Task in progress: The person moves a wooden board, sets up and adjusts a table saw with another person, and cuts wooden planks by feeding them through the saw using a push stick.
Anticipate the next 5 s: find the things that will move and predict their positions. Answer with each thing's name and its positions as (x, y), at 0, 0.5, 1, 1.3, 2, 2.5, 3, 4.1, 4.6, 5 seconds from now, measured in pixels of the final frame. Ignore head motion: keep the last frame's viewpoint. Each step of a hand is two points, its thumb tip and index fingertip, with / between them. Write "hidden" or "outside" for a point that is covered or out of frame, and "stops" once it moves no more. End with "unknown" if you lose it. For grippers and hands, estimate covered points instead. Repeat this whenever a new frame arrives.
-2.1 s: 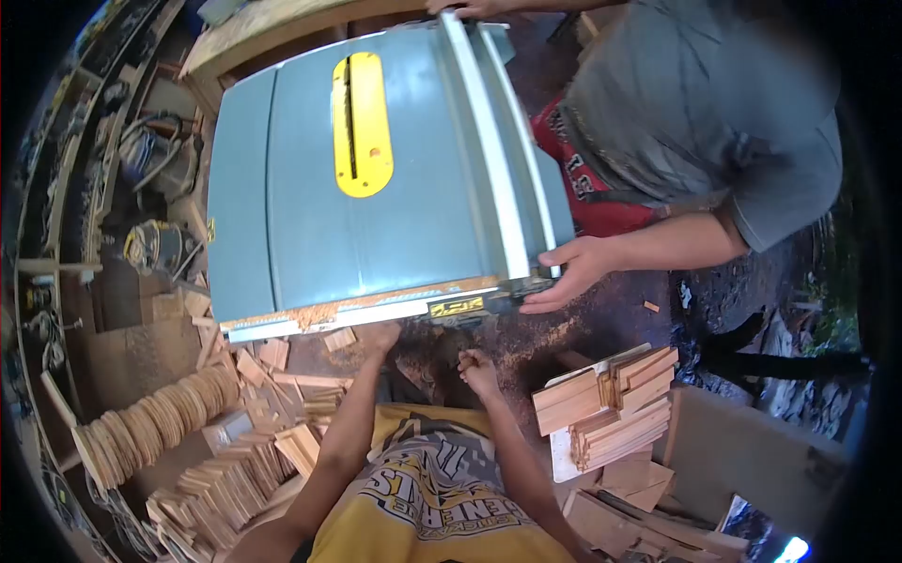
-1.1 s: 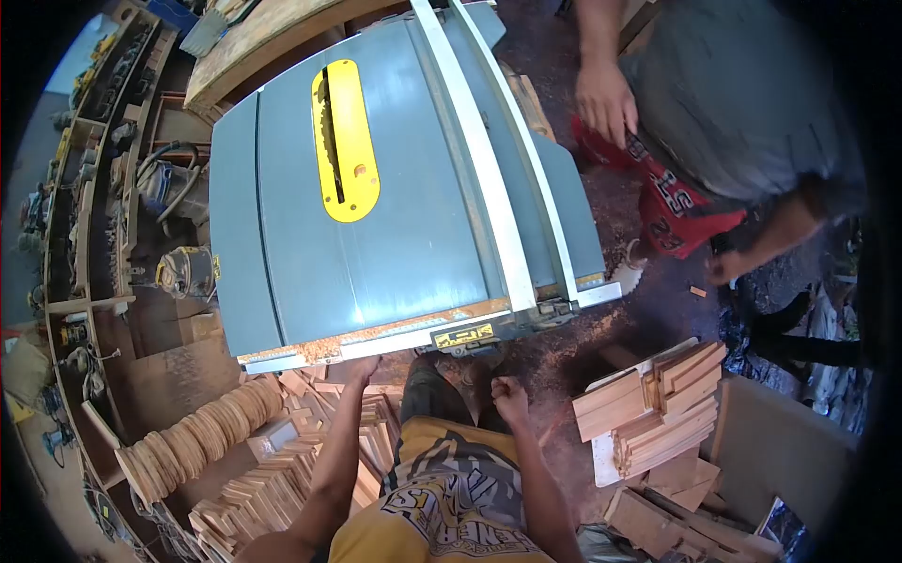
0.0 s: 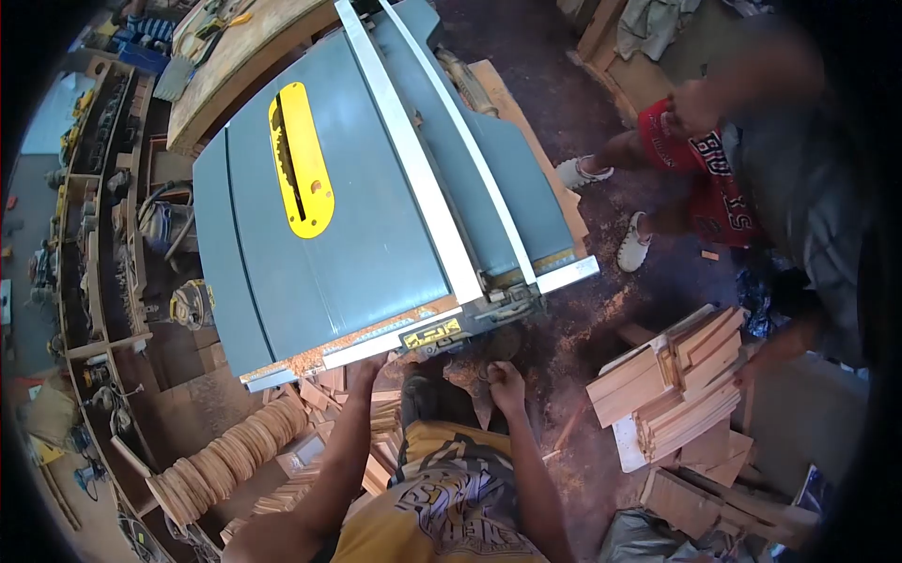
silver rip fence: (434, 148) (434, 148) (434, 148) (434, 148) (385, 120) (384, 137) (374, 136) (319, 173) stops
left hand: (384, 342)/(389, 350) (405, 414)/(409, 414) (248, 411)/(254, 409) (222, 348)/(218, 343) (218, 339)/(221, 339) stops
right hand: (495, 369)/(495, 365) (493, 358)/(490, 351) (469, 209)/(508, 171) (416, 245)/(436, 186) (382, 256)/(406, 200) (378, 294)/(402, 234) (427, 376)/(440, 344) (416, 372)/(433, 340) (360, 388)/(395, 330) (363, 390)/(391, 329)

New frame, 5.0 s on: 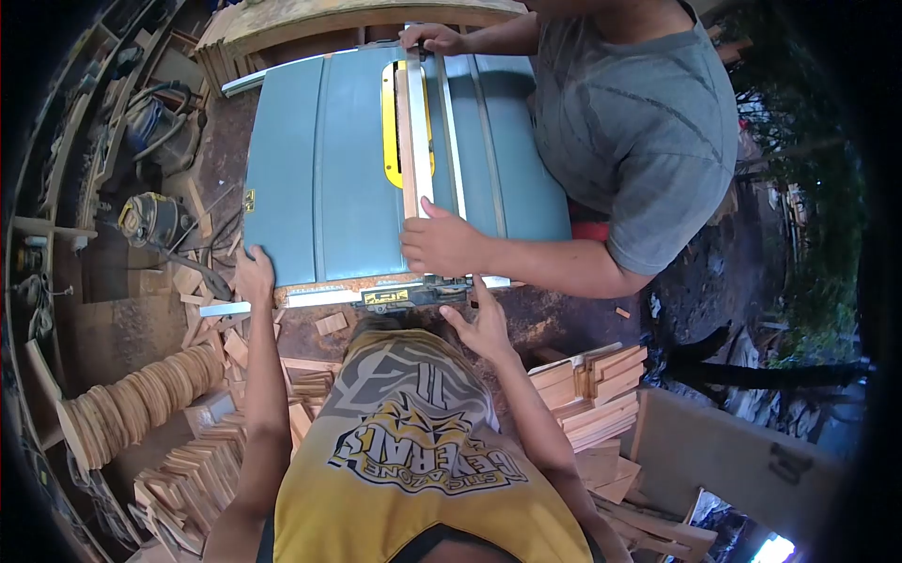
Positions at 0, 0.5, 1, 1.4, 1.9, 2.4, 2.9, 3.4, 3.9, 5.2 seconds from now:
left hand: (253, 246)/(244, 248) (250, 261)/(236, 254) (398, 307)/(394, 301) (402, 300)/(395, 293) (391, 306)/(383, 294) (397, 313)/(389, 299) (401, 309)/(395, 296) (374, 338)/(369, 335) (407, 312)/(402, 314) (394, 316)/(389, 315)
right hand: (447, 310)/(475, 272) (444, 299)/(461, 279) (446, 342)/(447, 332) (454, 344)/(457, 334) (434, 353)/(440, 343) (430, 353)/(437, 345) (424, 353)/(431, 344) (419, 348)/(430, 340) (451, 353)/(459, 343) (461, 360)/(468, 351)

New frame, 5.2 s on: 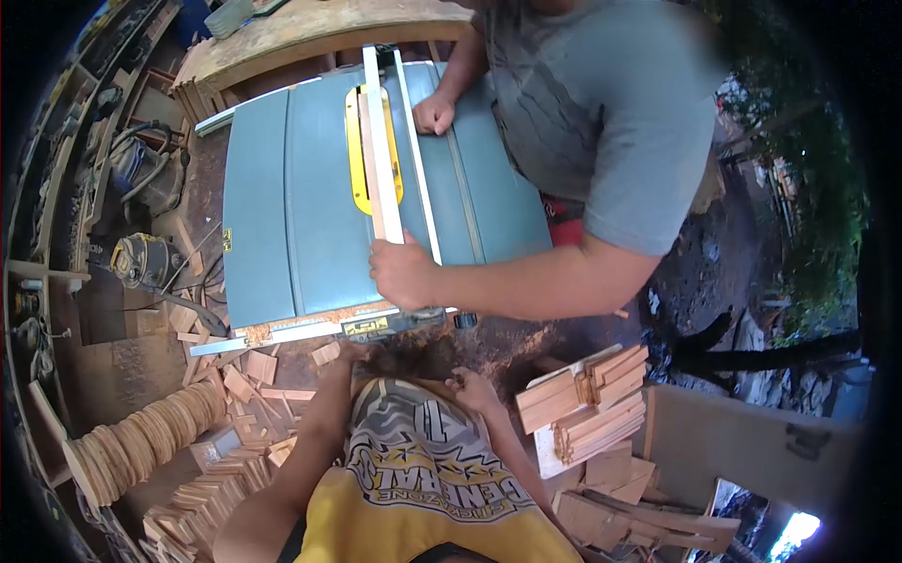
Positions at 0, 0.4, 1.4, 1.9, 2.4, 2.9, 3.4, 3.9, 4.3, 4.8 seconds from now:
left hand: (381, 343)/(377, 342) (396, 347)/(396, 349) (361, 356)/(368, 347) (354, 354)/(363, 345) (356, 354)/(364, 347) (353, 351)/(361, 344) (355, 348)/(363, 341) (343, 360)/(347, 349) (346, 361)/(343, 355) (240, 284)/(235, 279)
right hand: (451, 382)/(458, 372) (441, 383)/(448, 376) (424, 375)/(432, 371) (428, 377)/(437, 372) (422, 373)/(431, 367) (424, 371)/(430, 365) (431, 371)/(436, 362) (428, 364)/(434, 361) (444, 365)/(449, 363) (454, 383)/(454, 380)

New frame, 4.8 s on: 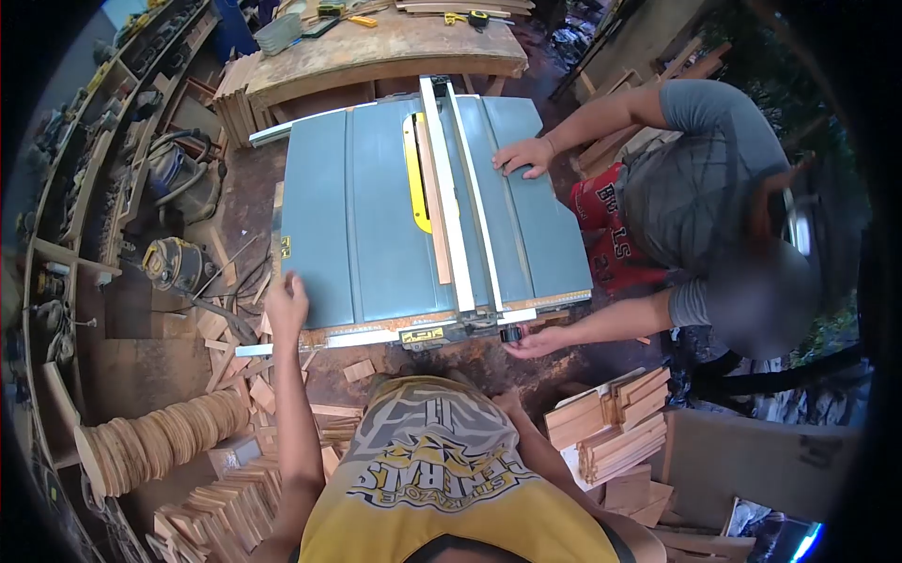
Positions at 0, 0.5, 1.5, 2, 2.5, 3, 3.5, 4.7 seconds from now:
left hand: (303, 287)/(296, 283) (309, 286)/(285, 276) (306, 288)/(282, 279) (306, 288)/(282, 279) (307, 287)/(284, 277) (309, 288)/(286, 279) (421, 304)/(419, 278) (439, 267)/(433, 252)
right hand: (492, 398)/(491, 395) (494, 395)/(492, 393) (498, 363)/(496, 356) (489, 372)/(487, 367) (497, 404)/(500, 403) (493, 402)/(496, 401) (500, 400)/(502, 399) (501, 408)/(506, 408)

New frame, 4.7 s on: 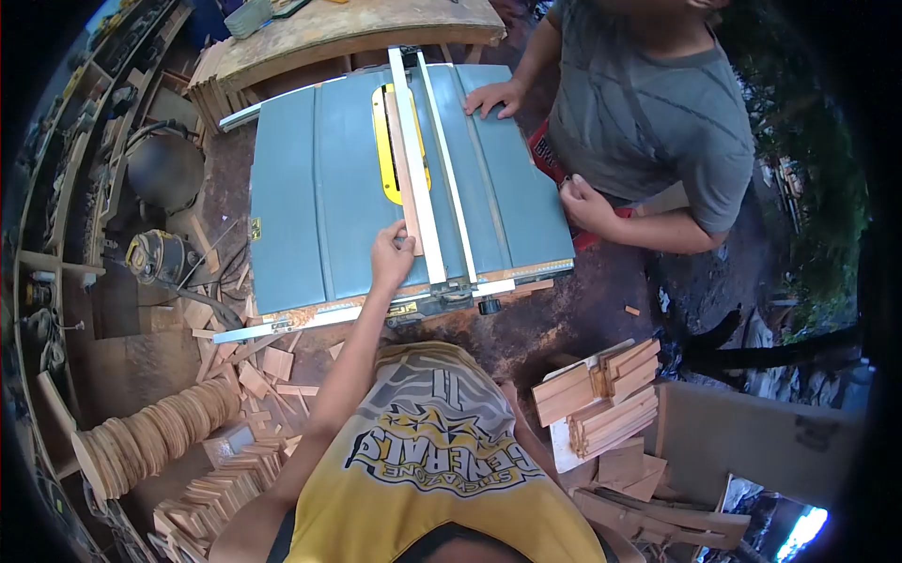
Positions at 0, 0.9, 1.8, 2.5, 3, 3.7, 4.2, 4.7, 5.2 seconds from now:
left hand: (410, 239)/(404, 224) (383, 278)/(386, 262) (258, 273)/(253, 278) (260, 272)/(252, 276) (262, 273)/(253, 276) (259, 266)/(245, 266) (260, 263)/(253, 257) (259, 269)/(253, 286) (258, 271)/(254, 288)
right hand: (486, 383)/(491, 382) (495, 379)/(493, 377) (529, 244)/(532, 239) (527, 245)/(532, 238) (522, 261)/(529, 247) (517, 317)/(537, 296) (565, 433)/(564, 436) (546, 420)/(547, 420) (495, 378)/(495, 376)

